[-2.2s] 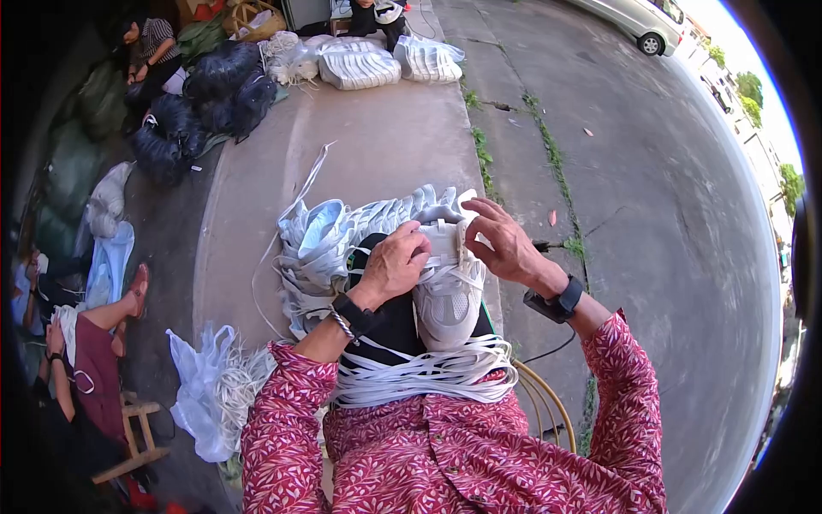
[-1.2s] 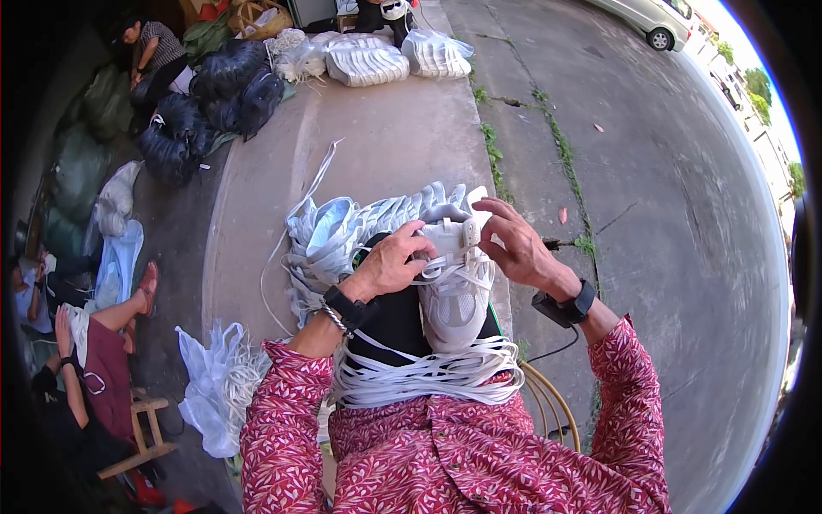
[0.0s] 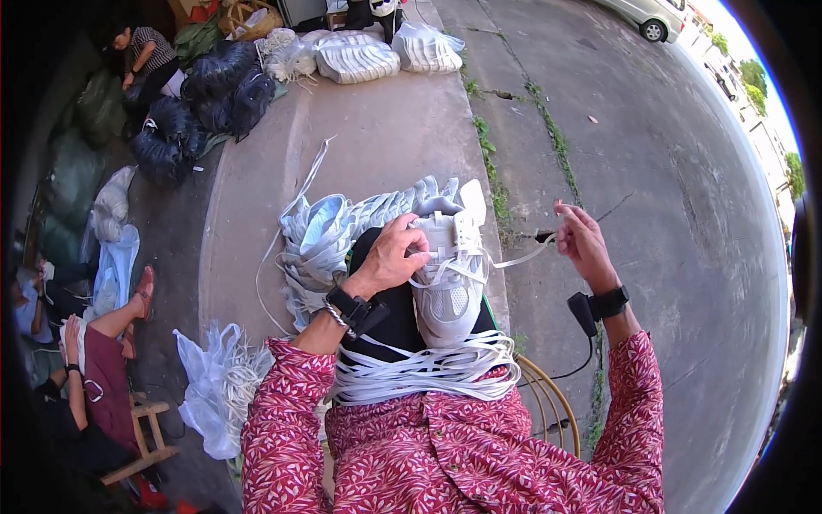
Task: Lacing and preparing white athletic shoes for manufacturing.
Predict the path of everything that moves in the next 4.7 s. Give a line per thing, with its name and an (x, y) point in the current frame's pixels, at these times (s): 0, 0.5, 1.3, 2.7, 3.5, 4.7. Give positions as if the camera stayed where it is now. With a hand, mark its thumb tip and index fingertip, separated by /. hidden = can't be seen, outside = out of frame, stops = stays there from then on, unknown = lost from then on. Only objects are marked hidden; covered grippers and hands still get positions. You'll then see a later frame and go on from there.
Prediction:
white flat shoelace: (462, 261) (430, 261) (443, 265) (459, 252) (454, 260) (435, 257)
left hand: (424, 259)/(421, 250) (371, 244)/(363, 248) (439, 283)/(427, 277) (410, 251)/(415, 230) (401, 255)/(398, 237) (361, 259)/(353, 250)
right hand: (568, 208)/(556, 211) (459, 247)/(462, 242) (504, 220)/(488, 202) (660, 201)/(655, 196) (527, 216)/(515, 218) (476, 219)/(463, 223)

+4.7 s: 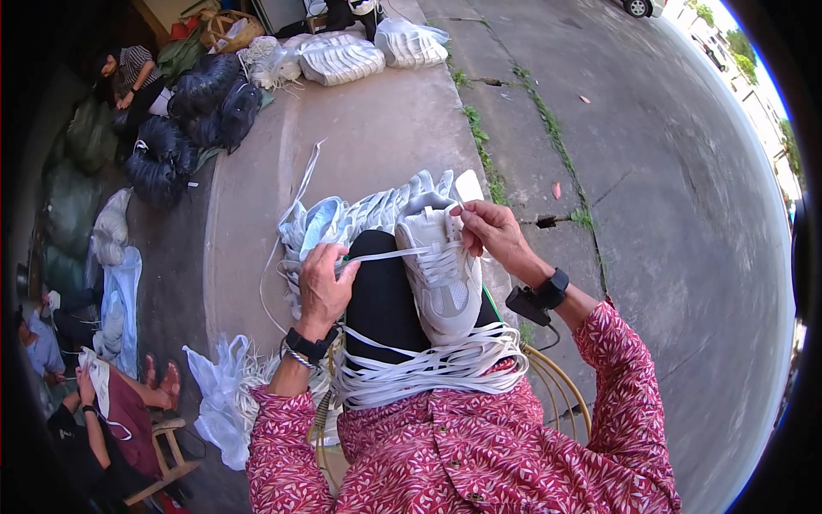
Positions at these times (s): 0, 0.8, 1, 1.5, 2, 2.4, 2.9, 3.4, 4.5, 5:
white flat shoelace: (428, 254) (443, 258) (440, 261) (427, 255) (423, 253) (437, 255) (447, 253) (420, 255) (427, 262) (411, 254)
left hand: (354, 263)/(345, 254) (437, 256)/(432, 256) (423, 277)/(422, 276) (390, 249)/(386, 238) (360, 241)/(360, 262) (380, 245)/(401, 256) (349, 249)/(361, 252) (240, 322)/(247, 317) (408, 259)/(409, 267) (408, 254)/(401, 258)
right hand: (465, 212)/(453, 217) (458, 246)/(453, 258) (458, 247)/(454, 258) (454, 246)/(444, 238) (450, 238)/(439, 226) (554, 199)/(543, 201) (669, 239)/(666, 239) (463, 242)/(465, 254) (443, 228)/(440, 225) (417, 248)/(418, 243)

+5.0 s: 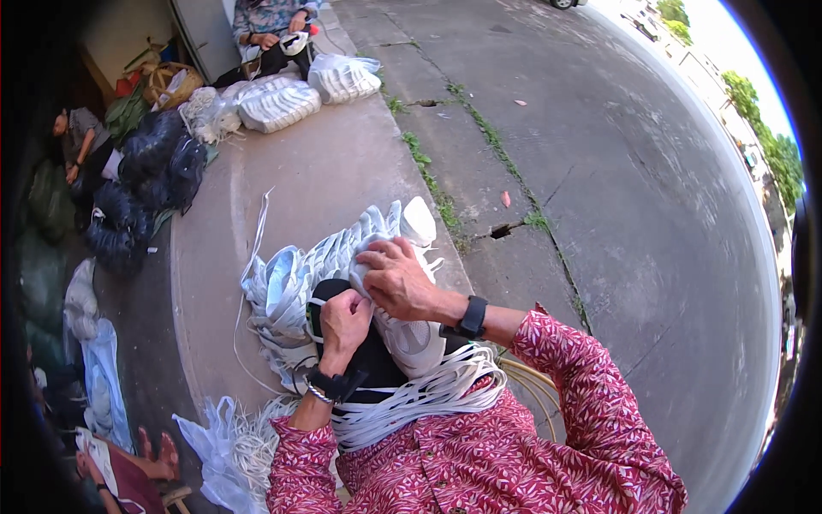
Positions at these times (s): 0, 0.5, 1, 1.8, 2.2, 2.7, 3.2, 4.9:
white flat shoelace: (370, 298) (362, 311) (391, 295) (397, 294) (399, 287) (336, 309) (349, 314) (394, 282)
left hand: (367, 298)/(362, 303) (353, 309)/(347, 294) (364, 299)/(362, 272) (399, 292)/(396, 292) (400, 277)/(397, 270) (301, 308)/(300, 311) (311, 287)/(313, 288) (357, 302)/(354, 290)
right hand: (374, 292)/(374, 287) (368, 296)/(368, 294) (411, 259)/(410, 255) (414, 267)/(397, 259) (419, 277)/(410, 266) (355, 305)/(356, 299) (371, 299)/(355, 295) (587, 130)/(581, 130)

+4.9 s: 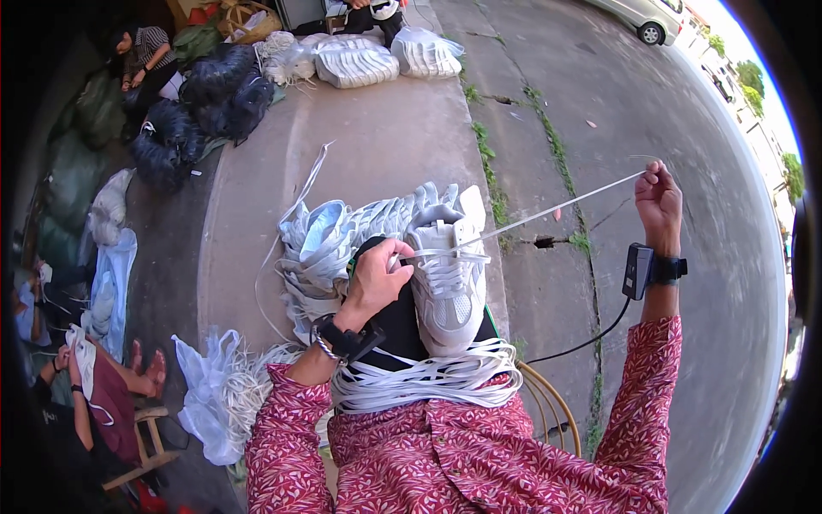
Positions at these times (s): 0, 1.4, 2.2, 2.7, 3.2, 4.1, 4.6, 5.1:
white flat shoelace: (448, 254) (449, 260) (443, 265) (442, 267) (438, 265) (445, 268) (435, 270) (448, 271)
left hand: (406, 265)/(405, 253) (411, 258)/(414, 271) (411, 259)/(409, 276) (412, 256)/(403, 264) (409, 256)/(403, 259) (417, 254)/(410, 248) (490, 297)/(482, 295) (435, 250)/(437, 241)
right hand: (658, 165)/(653, 164) (677, 223)/(672, 221) (505, 233)/(496, 245) (466, 249)/(466, 265) (458, 247)/(466, 248) (462, 253)/(466, 241) stops

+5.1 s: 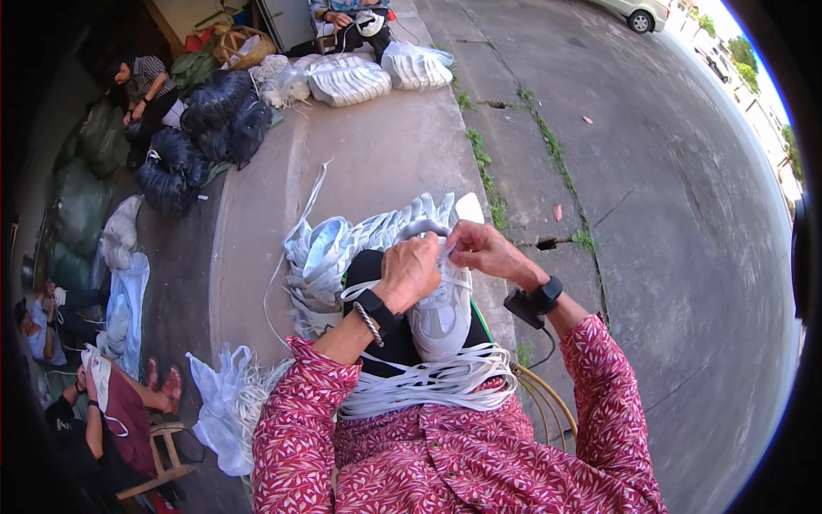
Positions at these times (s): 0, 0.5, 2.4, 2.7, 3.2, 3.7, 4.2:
white flat shoelace: (437, 279) (382, 279) (437, 263) stops
left hand: (423, 259)/(424, 250) (354, 270)/(351, 273) (396, 268)/(397, 269) (378, 268)/(379, 271) (355, 276)/(353, 279) (394, 265)/(393, 268) (392, 267)/(389, 269)
right hand: (453, 259)/(449, 250) (405, 269)/(397, 258) (571, 192)/(563, 198) (553, 192)/(544, 199) (567, 196)/(558, 200) (556, 201)/(547, 204) (494, 211)/(483, 221)

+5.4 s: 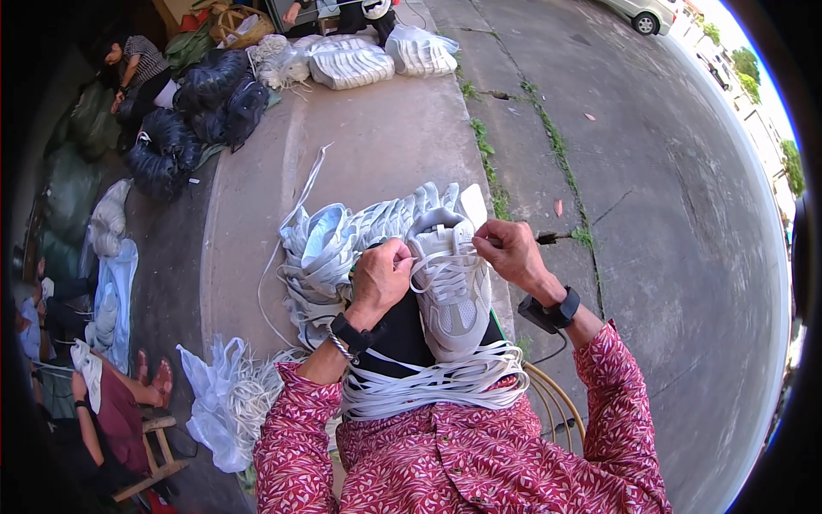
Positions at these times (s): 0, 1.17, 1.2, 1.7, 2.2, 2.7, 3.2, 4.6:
white flat shoelace: (446, 266) (430, 274) (431, 274) (444, 261) (453, 273) (460, 269) (440, 265) (440, 263)
left hand: (408, 258)/(404, 256) (406, 254)/(411, 241) (406, 255)/(410, 242) (397, 231)/(400, 226) (448, 243)/(448, 240) (451, 248)/(452, 243) (350, 256)/(352, 251) (400, 251)/(400, 254)
right hand: (478, 240)/(481, 241) (428, 252)/(425, 247) (426, 253)/(423, 248) (499, 209)/(495, 196) (469, 248)/(469, 244) (464, 229)/(460, 226) (459, 226)/(457, 226) (473, 245)/(479, 244)

